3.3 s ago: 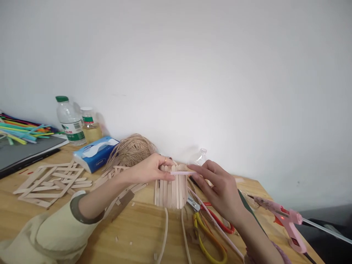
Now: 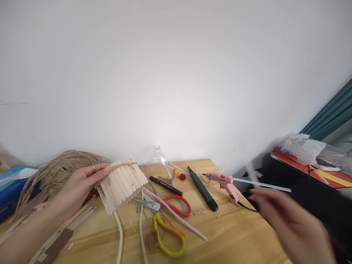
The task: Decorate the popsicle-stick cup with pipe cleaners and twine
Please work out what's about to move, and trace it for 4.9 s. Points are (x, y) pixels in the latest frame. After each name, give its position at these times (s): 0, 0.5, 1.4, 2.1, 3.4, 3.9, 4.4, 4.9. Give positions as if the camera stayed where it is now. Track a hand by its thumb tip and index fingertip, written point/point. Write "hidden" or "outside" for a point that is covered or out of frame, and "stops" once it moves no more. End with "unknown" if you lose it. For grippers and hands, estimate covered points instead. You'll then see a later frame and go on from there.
popsicle-stick cup: (122, 186) (115, 177) (110, 170) (116, 176) (110, 189) (115, 199) (114, 206) (112, 210)
red and yellow scissors: (164, 213) (164, 213) (164, 213) (161, 210) (182, 169) (156, 186) (154, 188) (153, 188)
pink pipe cleaner: hidden (179, 184) (186, 198) (186, 198) hidden hidden hidden hidden
pink pipe cleaner: (176, 215) (176, 215) (159, 206) (195, 204) hidden hidden hidden hidden
left hand: (114, 168)/(116, 167) (110, 168)/(110, 162) (104, 162)/(106, 155) (112, 173)/(112, 166) (107, 178)/(112, 176) (116, 186)/(123, 179) (117, 192)/(123, 187) (117, 194)/(124, 185)

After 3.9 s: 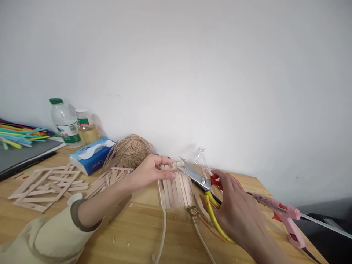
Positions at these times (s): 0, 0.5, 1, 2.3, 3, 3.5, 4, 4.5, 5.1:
popsicle-stick cup: (175, 187) (176, 193) (174, 195) (170, 195) (166, 196) (167, 188) (165, 200) (167, 200) (167, 199)
red and yellow scissors: (210, 189) (208, 190) (208, 190) (215, 193) (214, 193) (215, 195) (210, 196) (212, 193) (210, 195)
left hand: (178, 176)/(180, 172) (179, 182)/(182, 179) (179, 183)/(182, 177) (169, 184)/(172, 178) (169, 185)/(172, 179) (165, 178)/(167, 172) (164, 187)/(168, 179) (164, 186)/(169, 176) (164, 185)/(169, 176)
right hand: (211, 194)/(212, 174) (213, 195)/(209, 173) (213, 194)/(206, 172) (223, 192)/(214, 175) (222, 188)/(213, 176) (206, 196)/(212, 176) (218, 193)/(209, 176) (220, 192)/(215, 175) (213, 194)/(207, 177)

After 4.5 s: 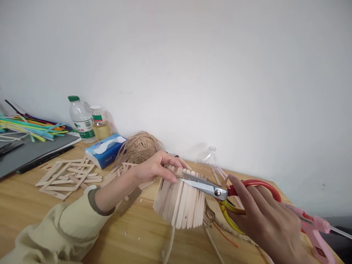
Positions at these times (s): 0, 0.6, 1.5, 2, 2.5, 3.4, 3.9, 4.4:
left hand: (177, 185)/(182, 175) (177, 184)/(182, 175) (180, 187)/(185, 178) (182, 191)/(190, 183) (183, 195)/(191, 181) (181, 186)/(188, 175) (180, 191)/(187, 180) (179, 192)/(188, 179)
right hand: (236, 195)/(232, 177) (228, 196)/(221, 178) (219, 195)/(225, 176) (215, 198)/(219, 173) (217, 197)/(219, 175) (219, 194)/(227, 177) (216, 197)/(222, 174) (221, 195)/(219, 175)

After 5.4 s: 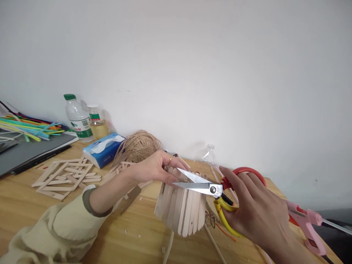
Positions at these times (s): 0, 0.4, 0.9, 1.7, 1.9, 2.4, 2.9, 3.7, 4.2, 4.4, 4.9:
popsicle-stick cup: (180, 205) (177, 205) (176, 203) (175, 164) (177, 164) (178, 169) (186, 178) (190, 176) (196, 167) (197, 166) (192, 163)
red and yellow scissors: (222, 191) (220, 194) (220, 194) (210, 192) (196, 196) (200, 211) stops
left hand: (180, 185)/(190, 177) (181, 188)/(190, 179) (180, 186)/(189, 177) (169, 164)/(173, 156) (167, 164)/(171, 156) (173, 165)/(175, 158) (185, 158)/(191, 153) (179, 174)/(193, 152) (173, 139)/(177, 137) (187, 159)/(187, 148) (190, 169)/(184, 148)
right hand: (231, 194)/(221, 170) (231, 197)/(217, 172) (229, 193)/(216, 174) (212, 194)/(214, 186) (199, 204)/(199, 193) (198, 190)/(197, 189) (186, 189)/(195, 160) (187, 191)/(198, 161) (209, 168)/(199, 156) (212, 167)/(201, 156) (211, 164)/(201, 155)

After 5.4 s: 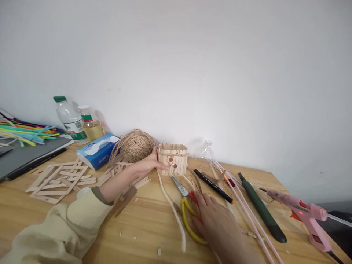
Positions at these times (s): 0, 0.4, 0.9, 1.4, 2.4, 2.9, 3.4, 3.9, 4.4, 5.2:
popsicle-stick cup: (172, 159) (174, 162) (175, 162) (175, 161) (175, 161) (175, 161) (175, 161) (176, 164) (177, 167) (183, 171)
red and yellow scissors: (189, 201) (200, 202) (228, 210) (225, 213) (229, 219) (231, 234) stops
beige pipe cleaner: (190, 183) (190, 183) (190, 183) (190, 183) (188, 228) (197, 229) (209, 229) (215, 228) stops
beige pipe cleaner: (171, 204) (171, 204) (171, 204) (171, 204) (171, 204) (171, 204) (147, 223) (152, 210) stops
thin orange string: (222, 231) (222, 231) (222, 231) (222, 231) (171, 250) (176, 242) (179, 237) stops
left hand: (170, 169)/(166, 146) (172, 174)/(165, 146) (171, 176)/(165, 147) (190, 196)/(193, 187) (182, 227)/(184, 231) (188, 238)/(187, 239) (154, 209)/(157, 216) unknown
right hand: (198, 213)/(193, 197) (209, 213)/(205, 196) (236, 230)/(234, 209) (234, 230)/(231, 209) (235, 235)/(235, 217) (192, 237)/(186, 244) (196, 233)/(193, 239) (193, 175)/(188, 168) (179, 179)/(182, 175) (186, 190)/(189, 183)

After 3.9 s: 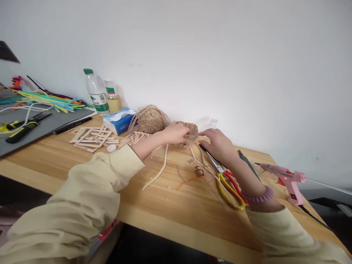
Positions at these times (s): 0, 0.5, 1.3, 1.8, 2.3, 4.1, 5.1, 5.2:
popsicle-stick cup: (185, 137) (186, 140) (192, 143) (194, 144) (194, 134) (177, 127) (174, 121) (174, 121)
right hand: (201, 141)/(197, 137) (190, 143)/(192, 141) (195, 148)/(198, 145) (194, 154)/(198, 153) (198, 146)/(198, 143) (206, 157)/(201, 152) (194, 153)/(192, 154) (191, 153)/(188, 152)

